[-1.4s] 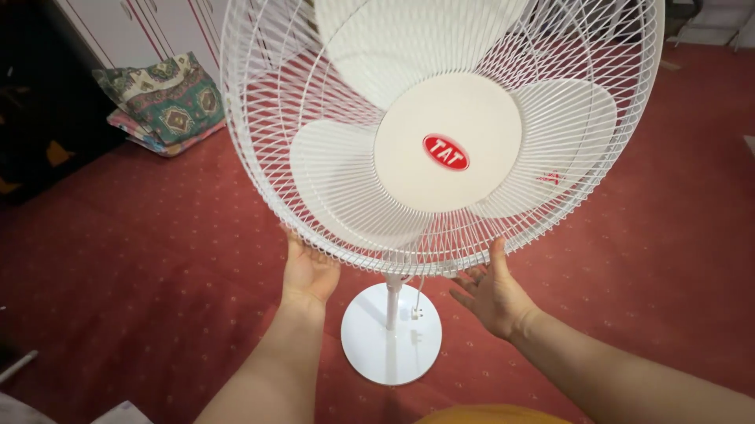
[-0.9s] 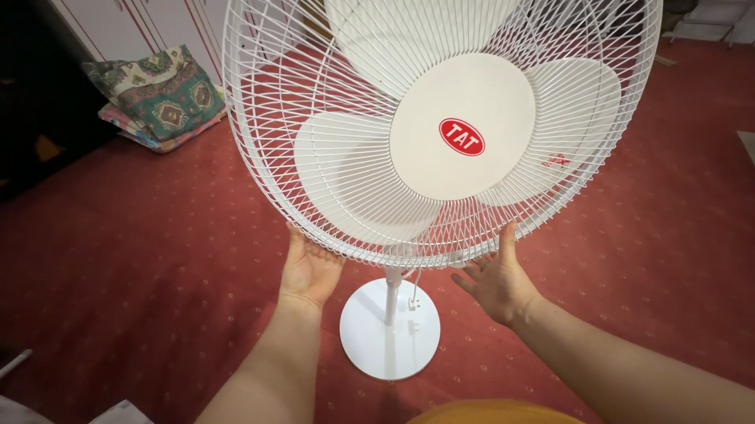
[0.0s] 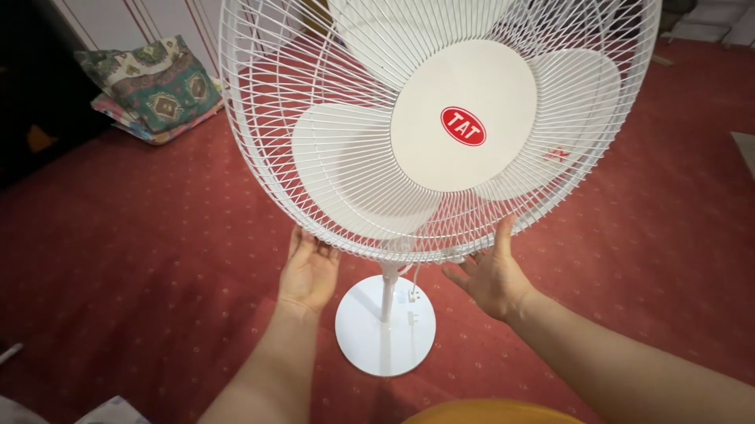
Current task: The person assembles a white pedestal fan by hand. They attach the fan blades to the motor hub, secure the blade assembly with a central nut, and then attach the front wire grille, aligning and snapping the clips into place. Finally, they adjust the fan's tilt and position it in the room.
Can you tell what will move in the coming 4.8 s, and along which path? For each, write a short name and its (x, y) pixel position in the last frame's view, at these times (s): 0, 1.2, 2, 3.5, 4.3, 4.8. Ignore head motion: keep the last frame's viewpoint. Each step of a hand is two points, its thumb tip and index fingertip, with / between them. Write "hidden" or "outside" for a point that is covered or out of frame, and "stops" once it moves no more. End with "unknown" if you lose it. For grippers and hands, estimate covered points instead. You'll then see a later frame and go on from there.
white pedestal fan: (460, 118) (486, 108) (478, 111) (477, 117) stops
left hand: (308, 228)/(306, 219) (325, 224)/(328, 216) (338, 235)/(321, 215) (241, 120)/(256, 114) (255, 120)/(265, 114) (268, 126)/(259, 117)
right hand: (516, 216)/(489, 240) (528, 209)/(489, 235) (524, 213)/(492, 234) (525, 212)/(491, 229) (532, 212)/(503, 239) (533, 210)/(497, 229)

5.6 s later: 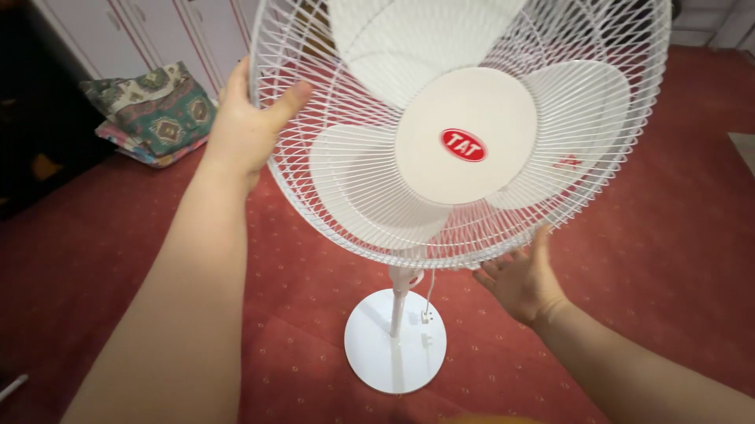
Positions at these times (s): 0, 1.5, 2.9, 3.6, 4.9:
white pedestal fan: (464, 137) (419, 180) (403, 151) (425, 169) (425, 169)
left hand: (311, 91)/(275, 56) (356, 268)/(372, 252) (401, 275)/(414, 265) (256, 232)/(285, 198) (292, 269)/(266, 277)
right hand: (549, 222)/(500, 236) (543, 265)/(519, 248) (464, 290)/(458, 269) (609, 219)/(552, 209) (623, 248)/(579, 255)

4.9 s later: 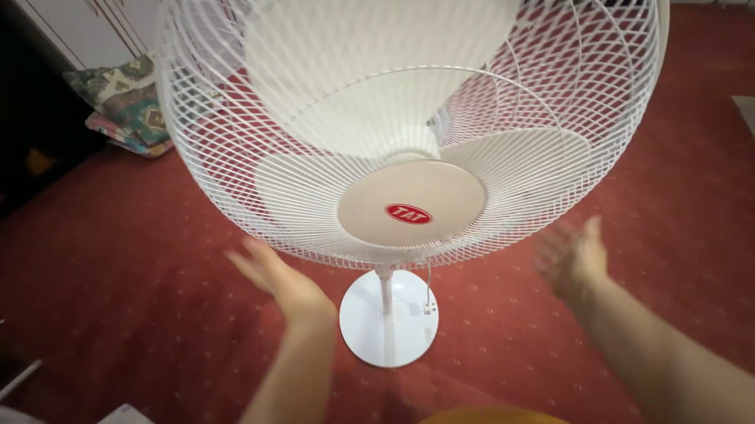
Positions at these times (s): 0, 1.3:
white pedestal fan: (410, 194) (343, 210)
left hand: (255, 249)/(238, 258) (491, 298)/(441, 274)
right hand: (597, 217)/(557, 226) (508, 246)/(493, 219)

